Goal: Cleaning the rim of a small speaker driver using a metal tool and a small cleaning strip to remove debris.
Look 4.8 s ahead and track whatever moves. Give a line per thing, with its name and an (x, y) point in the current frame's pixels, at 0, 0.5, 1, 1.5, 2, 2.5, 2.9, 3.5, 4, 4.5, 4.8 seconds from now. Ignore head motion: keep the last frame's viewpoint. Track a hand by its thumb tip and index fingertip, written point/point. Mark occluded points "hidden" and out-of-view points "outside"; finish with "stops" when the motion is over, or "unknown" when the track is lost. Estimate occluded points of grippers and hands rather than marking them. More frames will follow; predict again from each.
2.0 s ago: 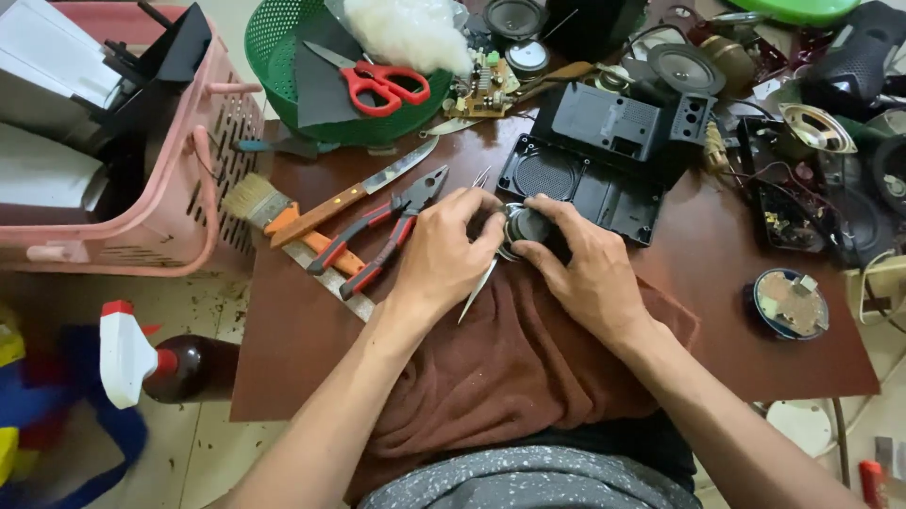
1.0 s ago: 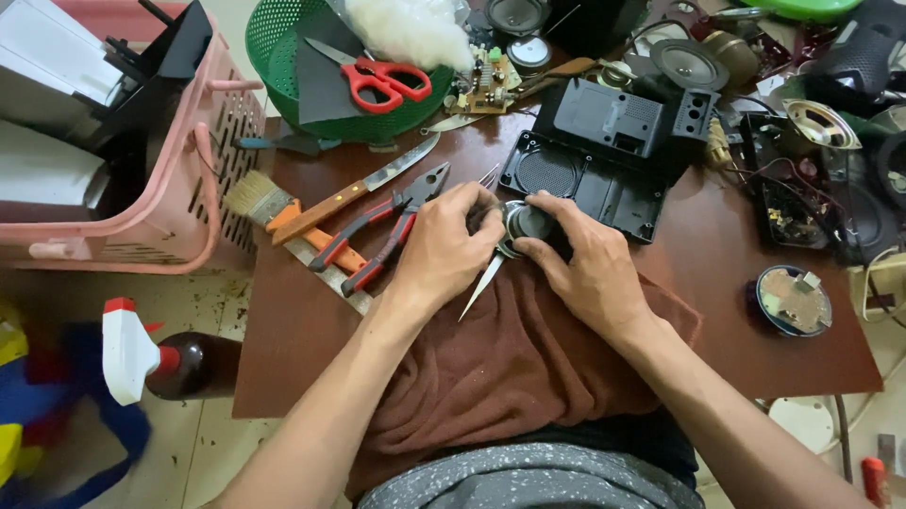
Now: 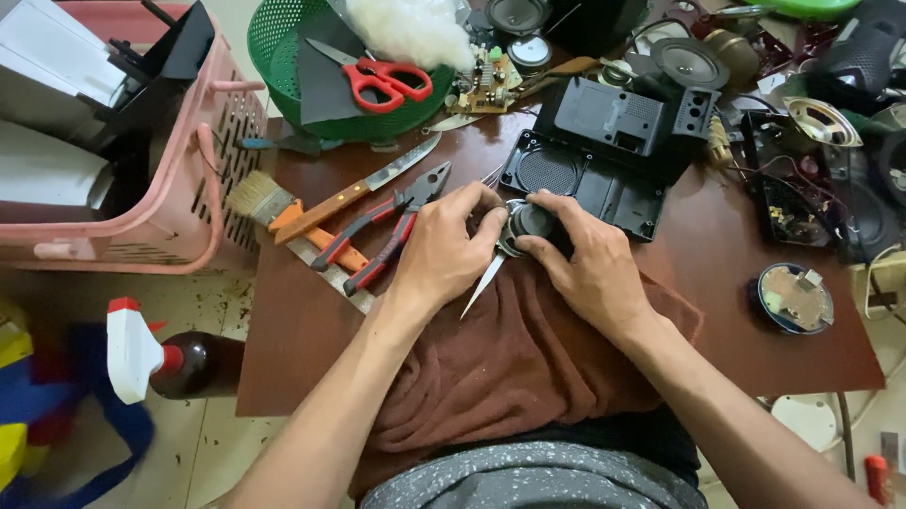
left hand: (500, 217)/(500, 217) (502, 221)/(502, 223) (503, 217)/(501, 216) (505, 218)/(500, 223) (505, 218)/(500, 222) (501, 225)/(497, 231) (504, 224)/(496, 231) (504, 228)/(497, 230) (502, 230)/(496, 234) (507, 230)/(500, 231) (513, 223)/(511, 218)

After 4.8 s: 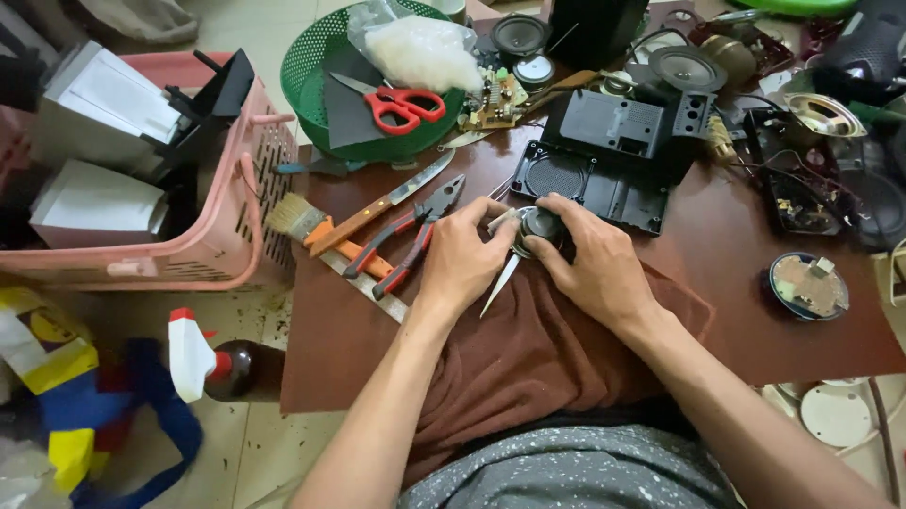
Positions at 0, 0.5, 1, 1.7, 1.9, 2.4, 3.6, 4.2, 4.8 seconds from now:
left hand: (514, 227)/(512, 224) (519, 223)/(520, 218) (519, 222)/(520, 216) (514, 220)/(513, 216) (509, 220)/(508, 215) (490, 209)/(489, 210) (507, 226)/(503, 230) (505, 226)/(500, 229) (500, 223)/(496, 227)
right hand: (532, 241)/(541, 200) (539, 250)/(532, 196) (542, 246)/(538, 197) (538, 246)/(530, 194) (533, 249)/(528, 196) (531, 246)/(544, 204) (520, 248)/(520, 201) (518, 247)/(519, 202) (516, 249)/(513, 206)

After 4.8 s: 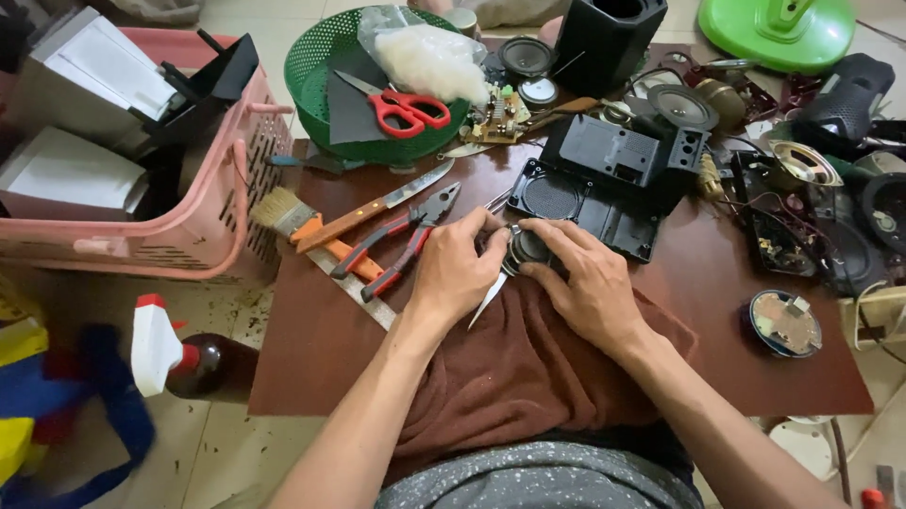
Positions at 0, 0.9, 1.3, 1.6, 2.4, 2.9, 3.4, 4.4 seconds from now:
left hand: (507, 238)/(502, 242) (495, 213)/(493, 221) (509, 224)/(502, 225) (508, 228)/(504, 226) (501, 227)/(502, 230) (503, 239)/(500, 241) (504, 238)/(507, 234) (505, 245)/(502, 248)
right hand: (522, 265)/(522, 222) (526, 255)/(538, 215) (523, 257)/(541, 220) (522, 260)/(532, 216) (527, 255)/(524, 216) (527, 259)/(521, 221) (531, 259)/(522, 222) (532, 268)/(529, 225)

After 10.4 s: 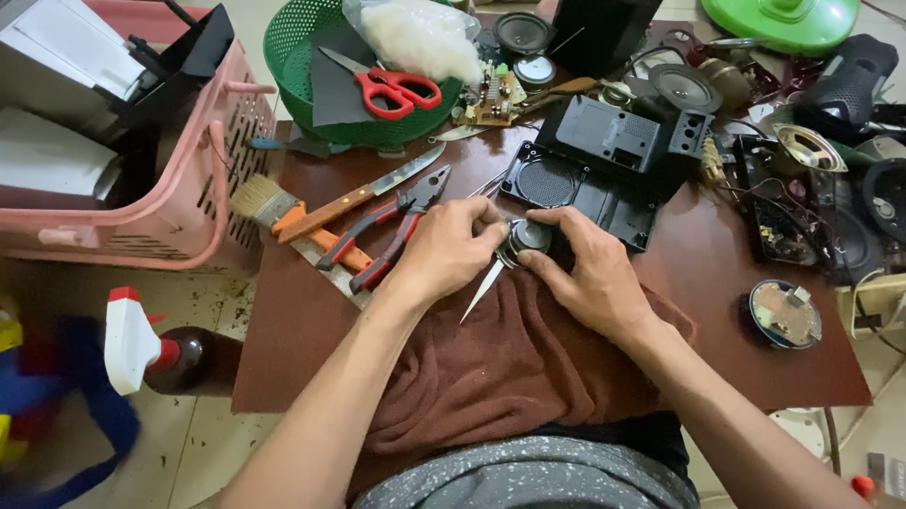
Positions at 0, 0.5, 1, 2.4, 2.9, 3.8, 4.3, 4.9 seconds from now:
left hand: (503, 232)/(502, 238) (497, 237)/(499, 243) (497, 232)/(497, 240) (499, 238)/(498, 232) (503, 214)/(499, 212) (495, 218)/(501, 217) (501, 220)/(503, 218) (495, 227)/(494, 229)

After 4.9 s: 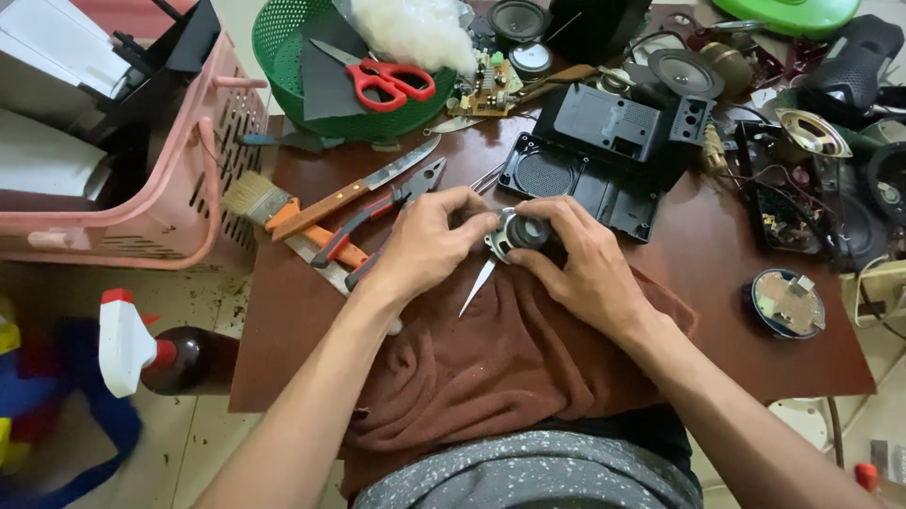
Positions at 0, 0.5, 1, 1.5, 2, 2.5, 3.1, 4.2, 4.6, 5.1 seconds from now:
small round speaker driver: (521, 233) (529, 216) (539, 211) (535, 217) (538, 226) (533, 223) stops
metal tweezers: (480, 280) (480, 280) (480, 280) (497, 253) (480, 221) (488, 228) (463, 190) (490, 268) (510, 261) (515, 269)
left hand: (490, 222)/(490, 224) (470, 201)/(465, 195) (480, 200)/(478, 189) (495, 276)/(484, 257) (482, 250)/(476, 245) (489, 252)/(477, 246) (473, 216)/(473, 230) (516, 233)/(506, 256) (531, 226)/(517, 244) (531, 229)/(518, 253)
right hand: (511, 252)/(519, 210) (512, 234)/(538, 197) (518, 232)/(562, 199) (509, 242)/(556, 189) (511, 245)/(543, 159) (509, 250)/(531, 176) (508, 239)/(522, 188) (518, 234)/(524, 196) stops

